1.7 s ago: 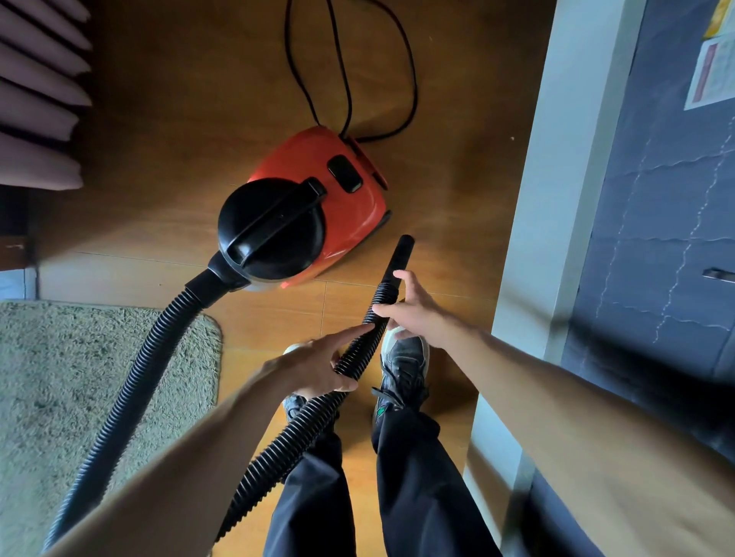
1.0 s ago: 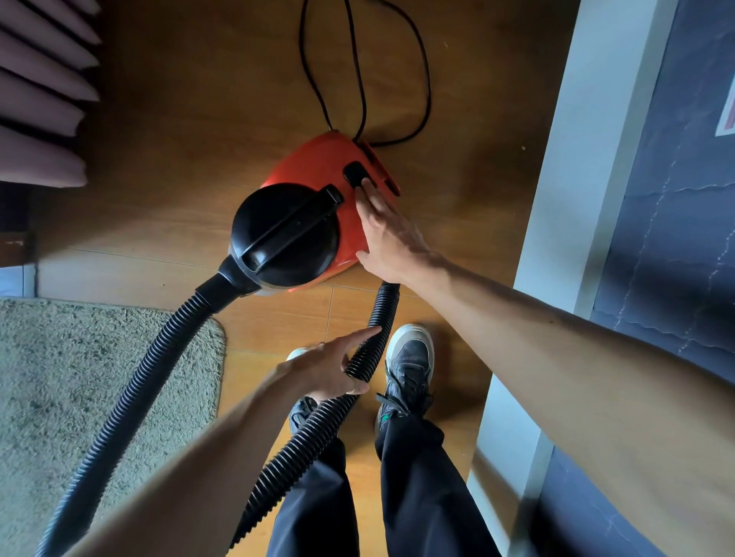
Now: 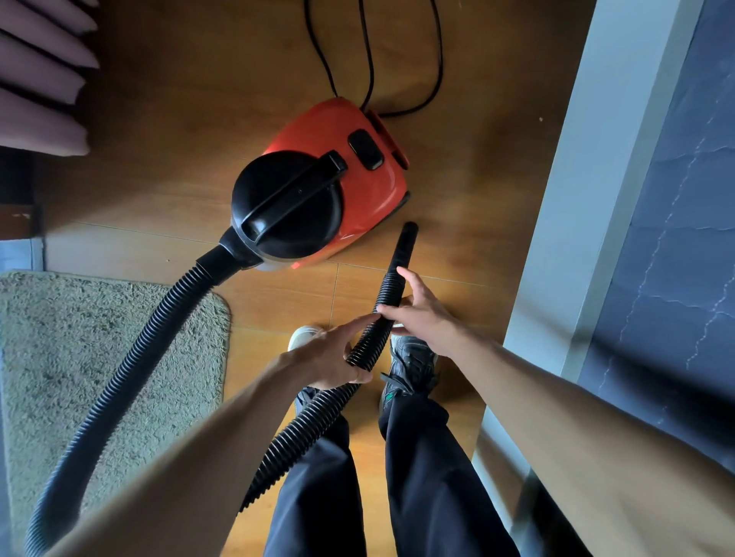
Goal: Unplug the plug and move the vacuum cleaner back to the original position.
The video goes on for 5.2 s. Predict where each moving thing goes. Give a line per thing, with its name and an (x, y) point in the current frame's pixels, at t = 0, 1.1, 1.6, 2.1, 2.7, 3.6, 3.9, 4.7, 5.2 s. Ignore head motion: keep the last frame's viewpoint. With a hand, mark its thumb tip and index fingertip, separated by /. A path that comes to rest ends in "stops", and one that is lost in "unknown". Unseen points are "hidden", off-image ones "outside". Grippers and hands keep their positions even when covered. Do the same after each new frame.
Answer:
black ribbed vacuum hose: (308, 423) (151, 489) (149, 491) (171, 465) (181, 435) (212, 531) stops
left hand: (371, 374)/(378, 308) (316, 416)/(327, 372) (318, 415)/(331, 384) (324, 413)/(335, 378) (310, 397)/(329, 375) (302, 444)/(277, 356) (237, 547)/(139, 355) unknown
right hand: (376, 310)/(396, 266) (360, 347)/(383, 297) (358, 362)/(383, 316) (366, 360)/(389, 318) (369, 363)/(400, 331) (369, 439)/(388, 353) (410, 542)/(468, 361) unknown

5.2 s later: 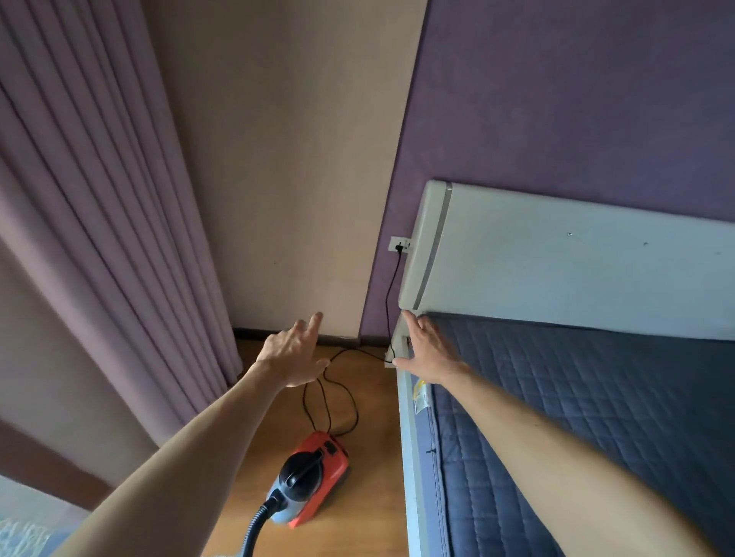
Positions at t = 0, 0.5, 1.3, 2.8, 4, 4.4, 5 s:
left hand: (329, 354)/(320, 304) (339, 321)/(331, 277) (381, 262)/(374, 236) (371, 267)/(368, 247) (396, 300)/(394, 298) (390, 300)/(392, 302) (385, 312)/(389, 309)
right hand: (392, 359)/(404, 308) (396, 323)/(407, 283) (419, 268)/(425, 245) (405, 267)/(411, 242) (396, 255)/(406, 252) unknown

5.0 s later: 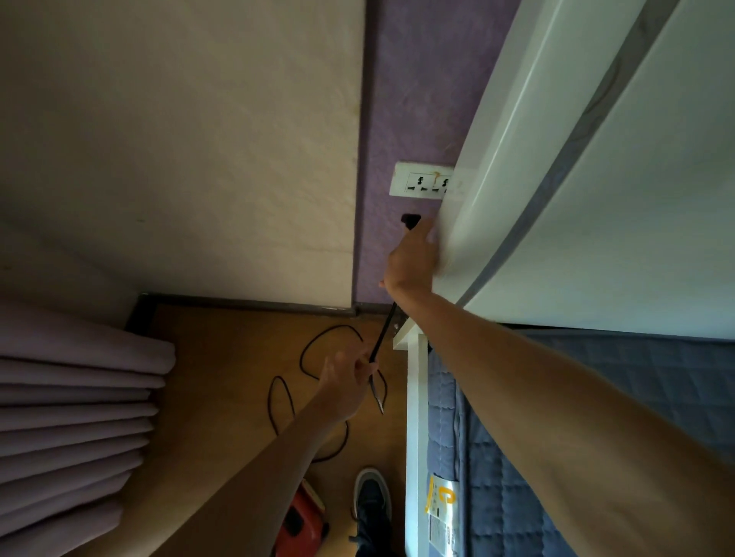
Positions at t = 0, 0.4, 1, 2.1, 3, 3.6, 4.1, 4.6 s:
black power plug with cord: (410, 221) (347, 211) (25, 263) outside outside outside outside outside
left hand: (370, 360)/(377, 369) (340, 374)/(348, 380) (190, 441)/(186, 451) outside outside outside outside (287, 548)/(288, 550)
right hand: (406, 241)/(420, 216) (346, 217)/(352, 216) (48, 271)/(58, 251) outside outside outside outside outside

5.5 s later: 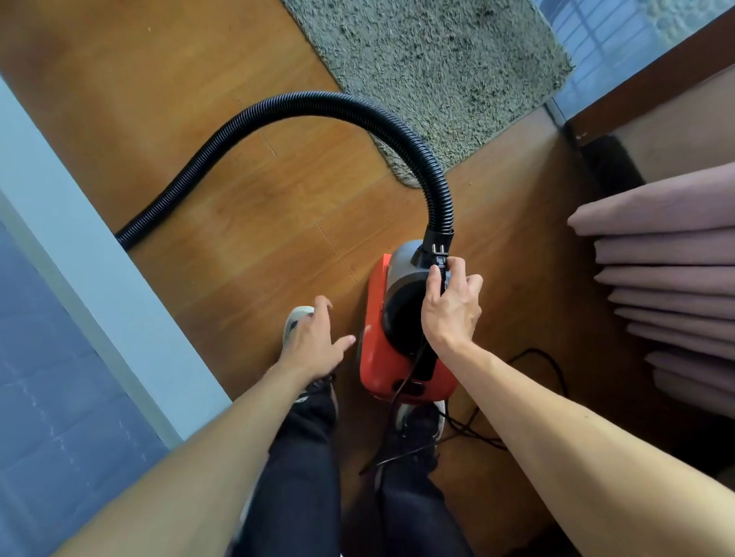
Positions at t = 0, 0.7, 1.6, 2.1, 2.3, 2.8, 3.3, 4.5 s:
red canister vacuum cleaner: (402, 327) (402, 327) (402, 327) (402, 327) (409, 326) (439, 274) (513, 76) hidden
black ribbed vacuum hose: (262, 113) (262, 113) (325, 105) (320, 122) (313, 121) (309, 40) outside hidden
black power plug with cord: (440, 261) (442, 266) (434, 280) (438, 281) (439, 277) (486, 187) outside hidden
left hand: (354, 336)/(331, 313) (323, 144)/(294, 82) (300, 143)/(295, 89) (289, 133)/(291, 113) (288, 136)/(286, 119) (287, 71)/(274, 53) outside unknown
right hand: (438, 265)/(445, 263) (440, 269)/(447, 266) (420, 293)/(440, 274) (421, 294)/(436, 299) (423, 291)/(437, 293) (470, 203)/(491, 210) outside unknown

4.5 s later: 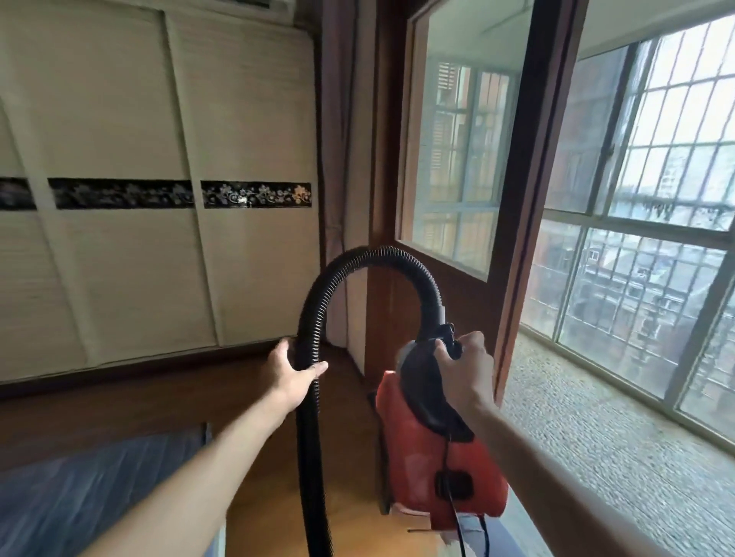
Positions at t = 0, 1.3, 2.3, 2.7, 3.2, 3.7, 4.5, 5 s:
red canister vacuum cleaner: (439, 436) (315, 286) (275, 246) (252, 243) (234, 232) (213, 231) (116, 240) (47, 241)
black ribbed vacuum hose: (312, 312) (226, 242) (203, 214) (189, 220) (174, 213) (152, 212) (40, 220) outside
black power plug with cord: (446, 335) (314, 233) (271, 209) (248, 211) (229, 205) (205, 205) (104, 211) (30, 208)
left hand: (325, 367)/(290, 350) (238, 262)/(225, 262) (216, 226)/(207, 225) (201, 227)/(193, 227) (186, 221)/(178, 220) (165, 216)/(157, 216) (60, 222)/(44, 223) outside
right hand: (441, 337)/(457, 346) (308, 235)/(320, 239) (268, 212)/(275, 214) (246, 213)/(252, 215) (228, 206)/(233, 207) (204, 206)/(208, 207) (103, 212)/(107, 213) (30, 209)/(34, 211)

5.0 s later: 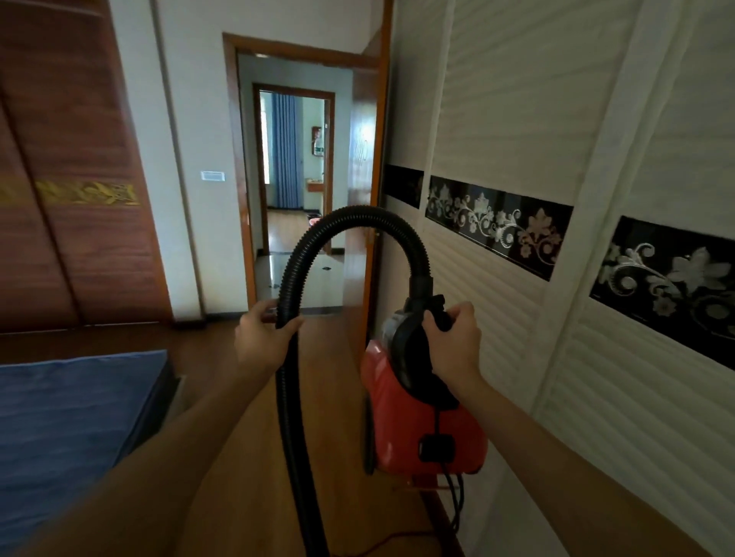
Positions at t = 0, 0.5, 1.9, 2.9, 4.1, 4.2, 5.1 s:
red canister vacuum cleaner: (420, 402) (367, 312) (261, 237) (228, 212) (139, 202) (130, 203) (34, 198)
black ribbed vacuum hose: (291, 287) (254, 247) (196, 202) (169, 183) (72, 177) (62, 180) outside
black power plug with cord: (436, 308) (365, 251) (263, 204) (224, 188) (124, 180) (113, 182) (10, 176)
left hand: (303, 320)/(285, 305) (270, 267)/(249, 260) (207, 213)/(193, 208) (178, 190)/(164, 186) (85, 185)/(70, 182) (75, 187)/(60, 185) outside
right hand: (431, 311)/(442, 317) (361, 254)/(371, 258) (260, 206)/(265, 207) (222, 190)/(226, 191) (122, 183)/(127, 183) (110, 184)/(116, 184) (8, 178)/(14, 177)

